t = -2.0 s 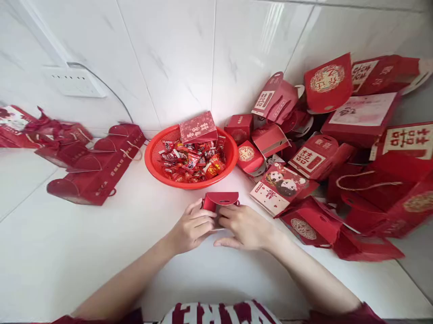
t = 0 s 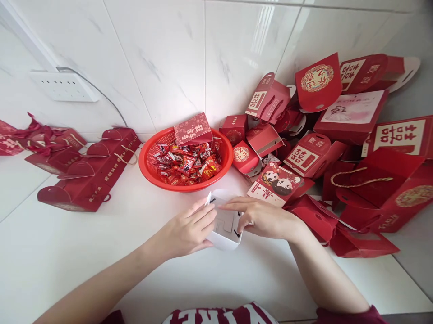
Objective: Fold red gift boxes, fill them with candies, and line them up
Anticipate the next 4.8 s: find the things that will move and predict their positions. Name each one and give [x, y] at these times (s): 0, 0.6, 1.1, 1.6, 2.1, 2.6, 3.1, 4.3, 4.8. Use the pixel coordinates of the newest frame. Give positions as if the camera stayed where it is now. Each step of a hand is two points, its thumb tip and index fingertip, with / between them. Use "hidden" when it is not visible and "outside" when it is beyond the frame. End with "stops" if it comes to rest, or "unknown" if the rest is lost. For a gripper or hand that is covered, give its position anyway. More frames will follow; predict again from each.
red candy packet with round gold emblem: hidden hidden hidden hidden hidden hidden hidden [196, 174] [211, 172]
left hand: [216, 240]/[216, 224] [214, 234]/[207, 227] [217, 233]/[208, 225] [213, 230]/[208, 201] [181, 162]/[182, 165] [179, 165]/[180, 170] [182, 166]/[182, 173] [180, 164]/[176, 170] [211, 169]/[203, 173]
right hand: [240, 225]/[238, 237] [245, 221]/[234, 229] [227, 194]/[225, 197] [220, 186]/[218, 187] [205, 166]/[204, 171] [196, 164]/[185, 169] [201, 164]/[204, 156] [197, 180]/[197, 177] [212, 184]/[212, 176]

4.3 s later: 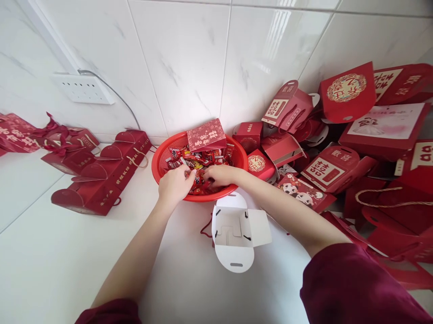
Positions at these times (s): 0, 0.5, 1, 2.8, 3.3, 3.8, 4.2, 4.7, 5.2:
red candy packet with round gold emblem: [209, 181] [231, 183] [233, 194] [228, 236] stops
red candy packet with white lettering: hidden hidden hidden hidden hidden hidden hidden [194, 174] [210, 168]
left hand: [195, 171]/[190, 176] [235, 182]/[224, 184] [232, 188]/[225, 198] [224, 247]/[234, 200] [224, 248]/[233, 198] [224, 248]/[233, 198] [226, 248]/[233, 199] [225, 247]/[232, 198] [225, 248]/[232, 204]
right hand: [211, 187]/[210, 184] [236, 197]/[233, 188] [245, 205]/[232, 194] [232, 203]/[230, 212] unknown

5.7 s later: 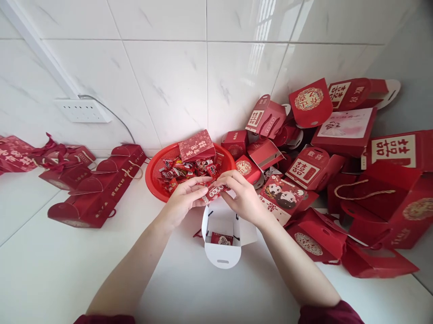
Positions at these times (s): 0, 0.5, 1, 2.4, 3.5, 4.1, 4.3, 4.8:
red candy packet with white lettering: [214, 191] [217, 188] [216, 190] [222, 195] [232, 212] [220, 225] stops
left hand: [207, 185]/[212, 179] [210, 189]/[210, 181] [206, 185]/[205, 183] [204, 201]/[206, 205] [215, 245]/[227, 205] [215, 244]/[221, 213] [214, 246]/[221, 213] [214, 248]/[218, 212]
right hand: [224, 191]/[215, 188] [225, 186]/[225, 183] [228, 185]/[231, 192] [240, 191]/[232, 190] [244, 203]/[236, 208] [240, 209]/[234, 215] [235, 207]/[229, 212] [218, 166]/[220, 166]

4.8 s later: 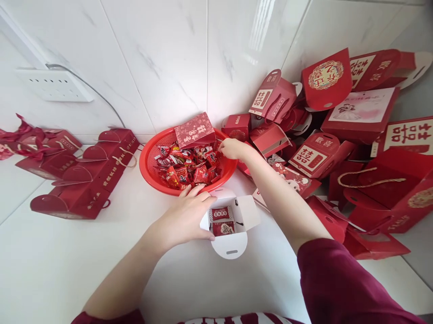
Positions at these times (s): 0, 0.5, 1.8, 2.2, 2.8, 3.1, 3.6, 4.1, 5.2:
red and black wrapped candy: hidden hidden hidden hidden [203, 170] [202, 166] [228, 164] [216, 183] [229, 198]
left hand: [217, 239]/[219, 202] [215, 241]/[218, 203] [217, 240]/[221, 204] [216, 239]/[221, 204] [215, 241]/[220, 202] [216, 240]/[221, 203] [219, 208]/[219, 197] [211, 176]/[215, 179] [211, 192]/[209, 198]
right hand: [218, 153]/[219, 153] [203, 160]/[204, 158] [203, 165]/[206, 165] [208, 184]/[216, 179] [198, 167]/[202, 171] [199, 162]/[204, 166] [236, 156]/[239, 159] [225, 178]/[230, 181] [235, 203]/[221, 195]

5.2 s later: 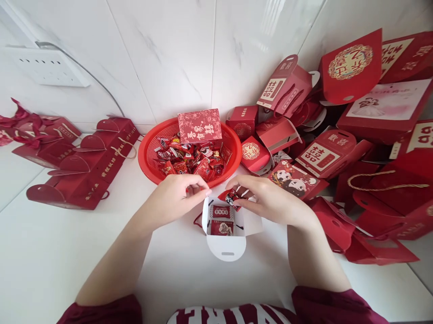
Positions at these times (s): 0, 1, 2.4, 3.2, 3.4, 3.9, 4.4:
small red gift box with white interior: [226, 225] [227, 222] [227, 224] [225, 221] [225, 220] [222, 223] [206, 230]
left hand: [211, 190]/[209, 197] [216, 257]/[221, 220] [216, 241]/[224, 228] [213, 237]/[222, 224] [213, 237]/[222, 224] [215, 241]/[221, 224] [224, 261]/[208, 215]
right hand: [236, 202]/[222, 194] [241, 278]/[235, 216] [238, 231]/[232, 221] [409, 198]/[373, 119] [382, 197]/[355, 120] [230, 209]/[226, 198] [217, 239]/[214, 214]

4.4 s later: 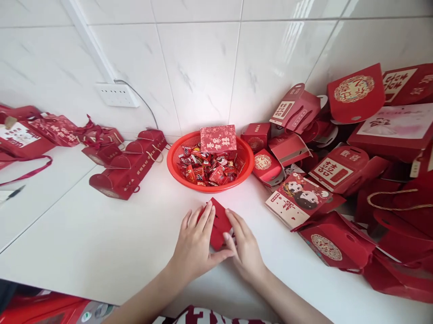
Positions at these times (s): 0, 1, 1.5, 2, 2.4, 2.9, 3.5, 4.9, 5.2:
small red gift box with white interior: [218, 224] [102, 211] [104, 209] [106, 206] [108, 204] [107, 208] stops
red gift box with gold medallion and cord handles: [336, 243] [336, 243] [336, 243] [336, 243] [336, 243] [336, 243] [336, 243] [289, 242] [228, 230]
left hand: [232, 252]/[221, 209] [94, 207]/[95, 196] unknown
right hand: [227, 233]/[226, 211] [227, 238]/[221, 223] [227, 237]/[221, 224] [227, 237]/[221, 225] [226, 237]/[219, 226] [226, 235]/[219, 225] [223, 236]/[216, 225] [317, 214]/[310, 218] [279, 204]/[274, 202]

